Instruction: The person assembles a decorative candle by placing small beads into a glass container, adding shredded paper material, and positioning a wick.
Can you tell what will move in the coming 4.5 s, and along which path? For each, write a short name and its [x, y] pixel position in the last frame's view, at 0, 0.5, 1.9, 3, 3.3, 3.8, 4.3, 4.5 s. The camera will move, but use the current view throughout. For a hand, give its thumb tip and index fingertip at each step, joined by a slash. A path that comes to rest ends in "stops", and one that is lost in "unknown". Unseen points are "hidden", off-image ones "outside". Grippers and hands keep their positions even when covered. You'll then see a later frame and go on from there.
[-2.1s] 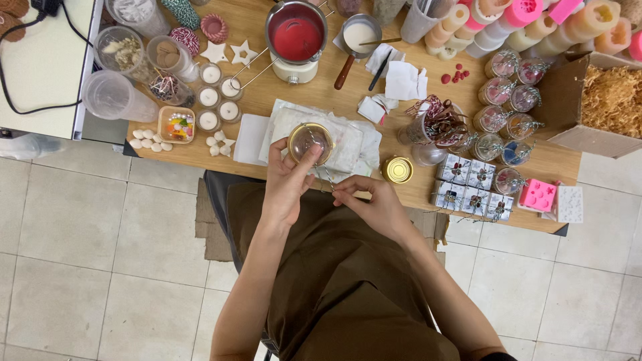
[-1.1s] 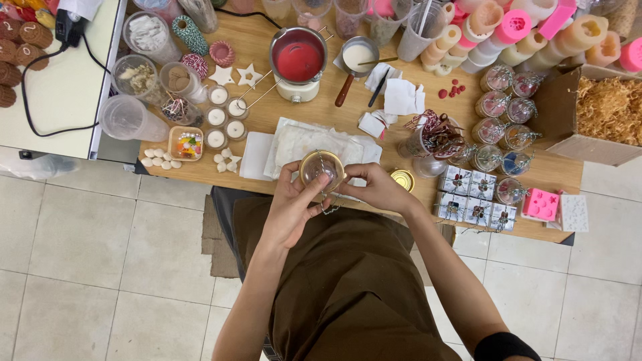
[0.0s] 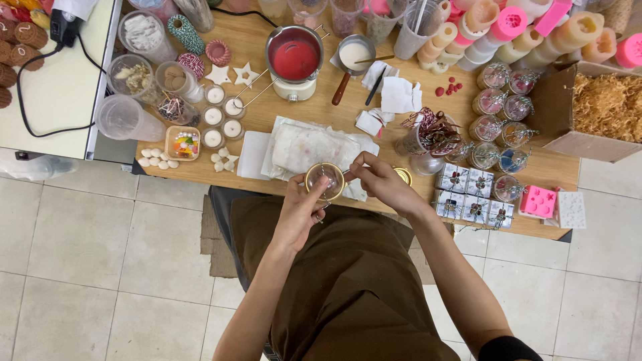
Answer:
glass dome candle jar with gold base: [324, 182] [327, 178] [333, 184] [329, 156] stops
piece of green and white twine: [343, 175] [346, 171] [338, 199] [314, 160] [312, 156] [350, 152] [349, 154] [315, 155]
left hand: [324, 178]/[314, 176] [336, 182]/[319, 175] [324, 203]/[322, 183] [299, 156]/[306, 151] [301, 156]/[296, 143] [332, 175]/[328, 135] [319, 175]/[312, 134] [310, 160]/[309, 150]
right hand: [351, 168]/[353, 177] [340, 179]/[353, 173] [340, 198]/[358, 181] [325, 168]/[352, 152] [334, 167]/[361, 144] [363, 156]/[362, 152] [344, 177]/[346, 130] [331, 177]/[327, 134]

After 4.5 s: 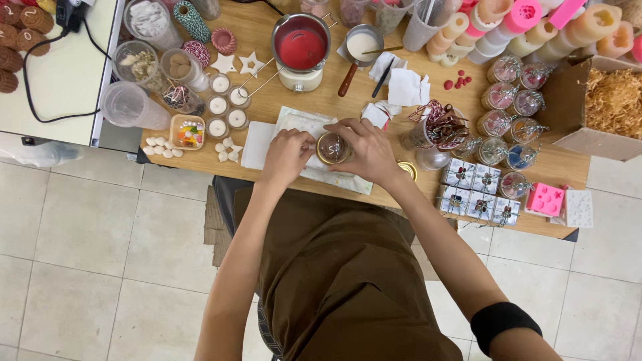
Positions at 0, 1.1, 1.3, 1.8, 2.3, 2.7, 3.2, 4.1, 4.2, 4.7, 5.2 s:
piece of green and white twine: [317, 148] [348, 149] [349, 150] [350, 150] [350, 149] [351, 149] [350, 147] stops
left hand: [312, 153]/[311, 143] [327, 174]/[323, 131] [328, 168]/[324, 133] [328, 166]/[325, 132] [328, 165]/[324, 131] [328, 166]/[324, 131] [329, 165]/[323, 132] [312, 152]/[311, 136] [317, 160]/[310, 125] [343, 165]/[333, 129] [322, 161]/[309, 137]
right hand: [332, 171]/[329, 127] [339, 173]/[335, 126] [341, 170]/[336, 131] [339, 168]/[336, 130] [340, 169]/[336, 126] [337, 169]/[335, 122] [334, 159]/[330, 130] [357, 146]/[356, 134] [360, 149]/[356, 135] [355, 140]/[358, 135] [340, 169]/[332, 124]

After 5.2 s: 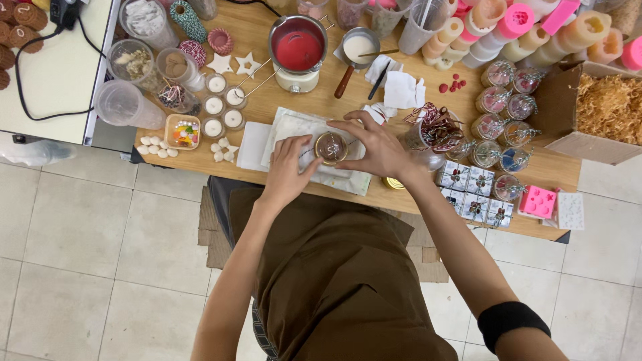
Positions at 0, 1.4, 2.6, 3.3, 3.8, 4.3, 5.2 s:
glass dome candle jar with gold base: [331, 147] [333, 148] [335, 152] [335, 152] [334, 147] [335, 146] [343, 152]
piece of green and white twine: [347, 144] [305, 138] [351, 119] [343, 110] [344, 123] [350, 127] [375, 117]
left hand: [321, 160]/[309, 137] [307, 137]/[296, 132] [348, 130]/[346, 114] [342, 125]/[339, 117] [340, 127]/[340, 117] [343, 126]/[342, 117] [368, 127]/[365, 118]
right hand: [340, 169]/[332, 124] [336, 174]/[328, 126] [362, 118]/[356, 106] [344, 162]/[345, 107] [329, 165]/[335, 134] [327, 161]/[337, 122] [335, 170]/[338, 126]

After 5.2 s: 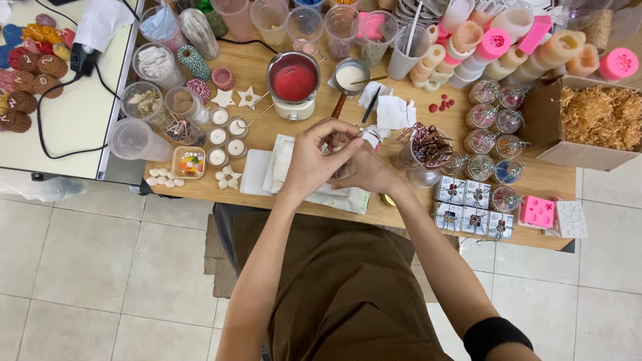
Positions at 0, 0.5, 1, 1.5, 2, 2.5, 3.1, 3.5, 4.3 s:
piece of green and white twine: [364, 133] [363, 132] [348, 137] [353, 148] [346, 136] [340, 157] [332, 160] stops
left hand: [358, 143]/[355, 135] [365, 139]/[362, 134] [342, 132]/[337, 131] [347, 145]/[343, 142] [338, 151]/[331, 149] [315, 174]/[305, 161] [300, 175]/[294, 178] [300, 183]/[297, 184] [302, 187]/[298, 188]
right hand: [333, 187]/[333, 145] [367, 125]/[360, 124] [359, 130]/[360, 130] [350, 135]/[336, 128] [359, 123]/[353, 128] [374, 110]/[370, 118] [351, 156]/[349, 148] stops

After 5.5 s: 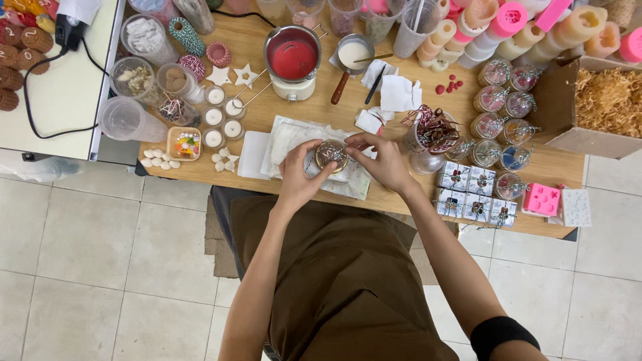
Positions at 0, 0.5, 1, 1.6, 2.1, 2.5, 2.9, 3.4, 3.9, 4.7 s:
left hand: [335, 166]/[319, 141] [330, 157]/[321, 145] [329, 153]/[322, 145] [321, 154]/[318, 151] [324, 157]/[320, 154] [321, 154]/[318, 151] [322, 153]/[317, 153] [323, 143]/[329, 149] [331, 150]/[335, 143] [335, 146]/[335, 141]

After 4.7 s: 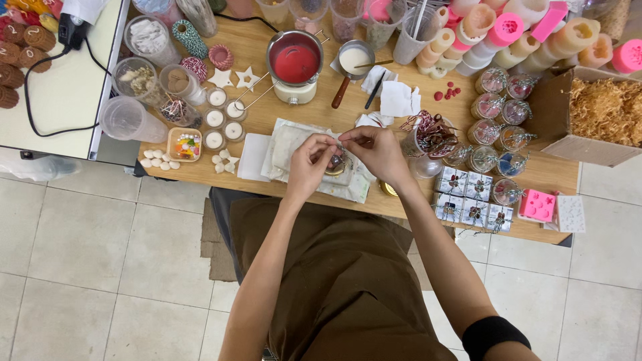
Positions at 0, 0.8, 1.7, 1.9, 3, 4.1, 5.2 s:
left hand: [335, 146]/[336, 142] [336, 152]/[341, 149] [336, 153]/[333, 150] [336, 155]/[334, 152] [337, 158]/[330, 154] [331, 161]/[328, 158] [322, 164]/[316, 161]
right hand: [346, 144]/[343, 138] [343, 150]/[334, 138] [344, 158]/[347, 153] [343, 159]/[348, 149] [342, 158]/[347, 144] [346, 148]/[349, 145] [354, 145]/[357, 142]

